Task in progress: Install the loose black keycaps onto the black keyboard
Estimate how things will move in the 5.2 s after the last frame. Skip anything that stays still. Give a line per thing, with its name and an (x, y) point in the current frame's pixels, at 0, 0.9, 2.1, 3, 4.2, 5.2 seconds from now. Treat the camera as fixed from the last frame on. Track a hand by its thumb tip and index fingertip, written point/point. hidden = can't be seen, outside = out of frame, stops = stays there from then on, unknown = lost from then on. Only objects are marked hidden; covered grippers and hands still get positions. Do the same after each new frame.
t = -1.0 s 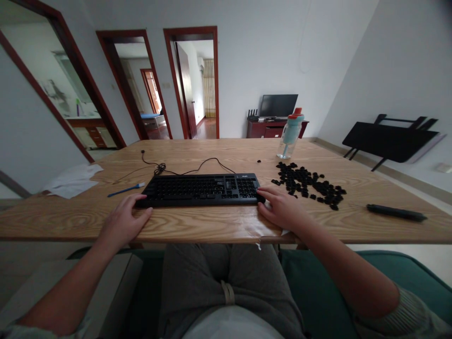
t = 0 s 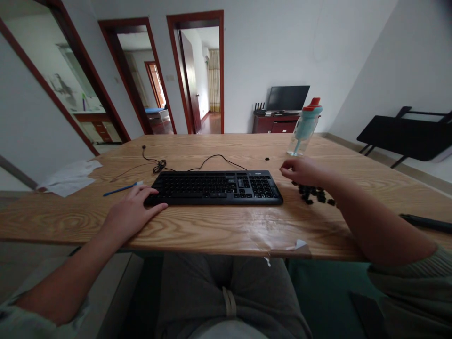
wide black keycap: hidden (256, 175) (263, 180) (260, 193) stops
left hand: (163, 203)/(155, 193) (260, 185)/(259, 179) (258, 186)/(259, 181) (257, 196)/(257, 196) (257, 197)/(255, 200) (257, 200)/(258, 195)
right hand: (279, 173)/(282, 178) (257, 176)/(261, 187) (267, 182)/(264, 181) (266, 197)/(262, 195) (263, 197)/(264, 198) (268, 197)/(263, 198)

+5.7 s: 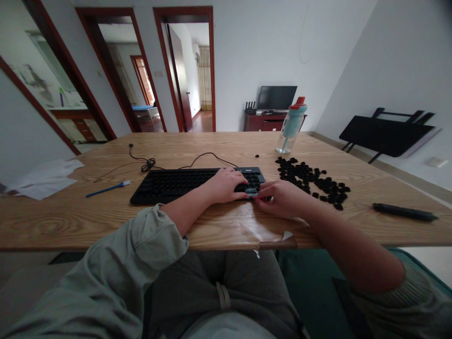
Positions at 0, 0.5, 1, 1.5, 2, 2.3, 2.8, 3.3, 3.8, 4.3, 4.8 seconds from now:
left hand: (248, 197)/(247, 187) (248, 198)/(245, 191) (249, 199)/(245, 191) (246, 205)/(245, 179) (239, 208)/(240, 170) (237, 207)/(239, 169) unknown
right hand: (259, 201)/(260, 206) (259, 196)/(252, 192) (257, 201)/(255, 198) (249, 194)/(246, 188) (234, 185)/(239, 185) (237, 188)/(242, 190) (238, 187)/(243, 185) (237, 186)/(245, 188) (253, 188)/(250, 184) (249, 190)/(254, 189) (242, 187)/(248, 187)

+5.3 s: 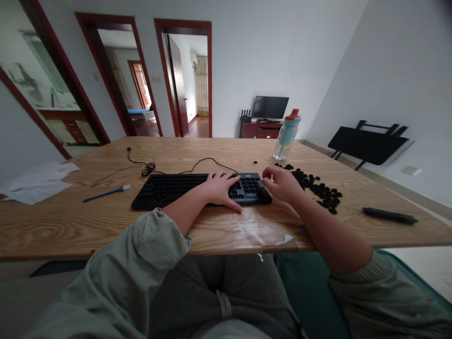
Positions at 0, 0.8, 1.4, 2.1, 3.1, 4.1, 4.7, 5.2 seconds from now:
black keyboard: (202, 190) (202, 190) (202, 190) (202, 190) (202, 190) (202, 190) (211, 193) (211, 193)
left hand: (240, 213)/(241, 176) (261, 202)/(257, 199) (261, 199)/(256, 201) (261, 199)/(257, 201) (248, 177)/(243, 181) (172, 172)/(163, 180) (183, 166)/(176, 174) unknown
right hand: (263, 180)/(263, 182) (261, 174)/(256, 176) (262, 173)/(258, 176) (264, 171)/(261, 173) (263, 175)/(260, 175) (253, 174)/(252, 172) (255, 178)/(255, 173) (254, 179)/(256, 177)

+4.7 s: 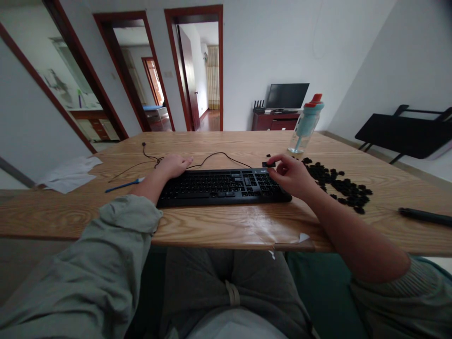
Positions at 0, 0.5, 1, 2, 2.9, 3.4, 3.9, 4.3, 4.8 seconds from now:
wide black keycap: (268, 165) (266, 167) (271, 167) (277, 171) (304, 202) (297, 196) stops
long black keycap: hidden hidden hidden hidden hidden hidden hidden (317, 165) (300, 145)
right hand: (268, 172)/(267, 167) (266, 173)/(269, 171) (268, 173)/(270, 168) (278, 178)/(277, 175) (311, 207)/(307, 207) (324, 147)/(320, 148) (323, 169)/(317, 164) (315, 169)/(317, 171) (302, 152)/(304, 150)

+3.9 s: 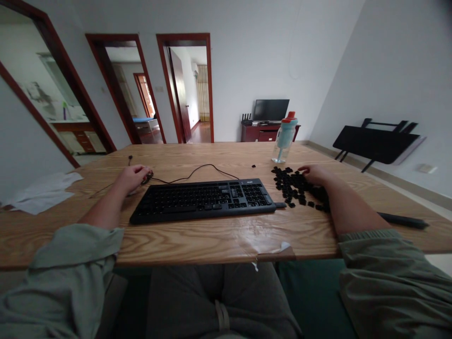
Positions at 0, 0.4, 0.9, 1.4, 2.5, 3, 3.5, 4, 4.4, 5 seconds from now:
long black keycap: hidden (297, 174) (279, 156) (235, 170) (216, 173) (137, 202) (141, 194) (215, 183) (222, 199) (222, 199)
left hand: (152, 169)/(152, 174) (155, 171)/(154, 176) (159, 166)/(159, 171) (229, 177)/(228, 167) (209, 178)/(207, 173) (132, 208)/(131, 203) (137, 199)/(136, 194) (212, 185)/(209, 181) (213, 203)/(214, 201) (217, 202)/(219, 201)
right hand: (303, 178)/(298, 173) (296, 178)/(298, 179) (282, 163)/(283, 162) (239, 174)/(238, 167) (236, 181)/(233, 177) (237, 187)/(234, 183) (238, 186)/(236, 183) (247, 181)/(246, 178) (233, 201)/(226, 197) (232, 202)/(226, 201)

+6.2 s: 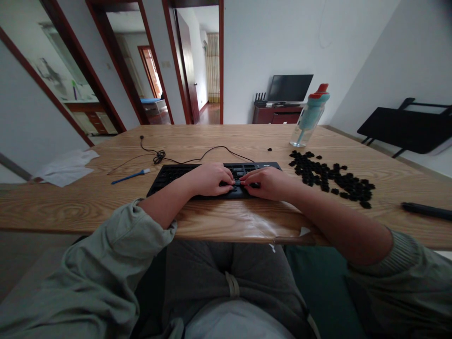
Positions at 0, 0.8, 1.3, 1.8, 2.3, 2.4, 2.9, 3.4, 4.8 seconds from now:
left hand: (232, 188)/(235, 189) (226, 178)/(232, 174) (231, 189)/(236, 184) (235, 197)/(234, 183) (232, 198)/(233, 179) (230, 198)/(232, 177) (229, 197)/(233, 181) (226, 197)/(231, 167) (231, 204)/(236, 177)
right hand: (248, 189)/(240, 189) (249, 182)/(242, 177) (248, 189)/(243, 186) (237, 181)/(241, 180) (241, 188)/(240, 184) (243, 188)/(240, 183) (250, 188)/(244, 185) (231, 188)/(232, 187) (248, 189)/(247, 185)

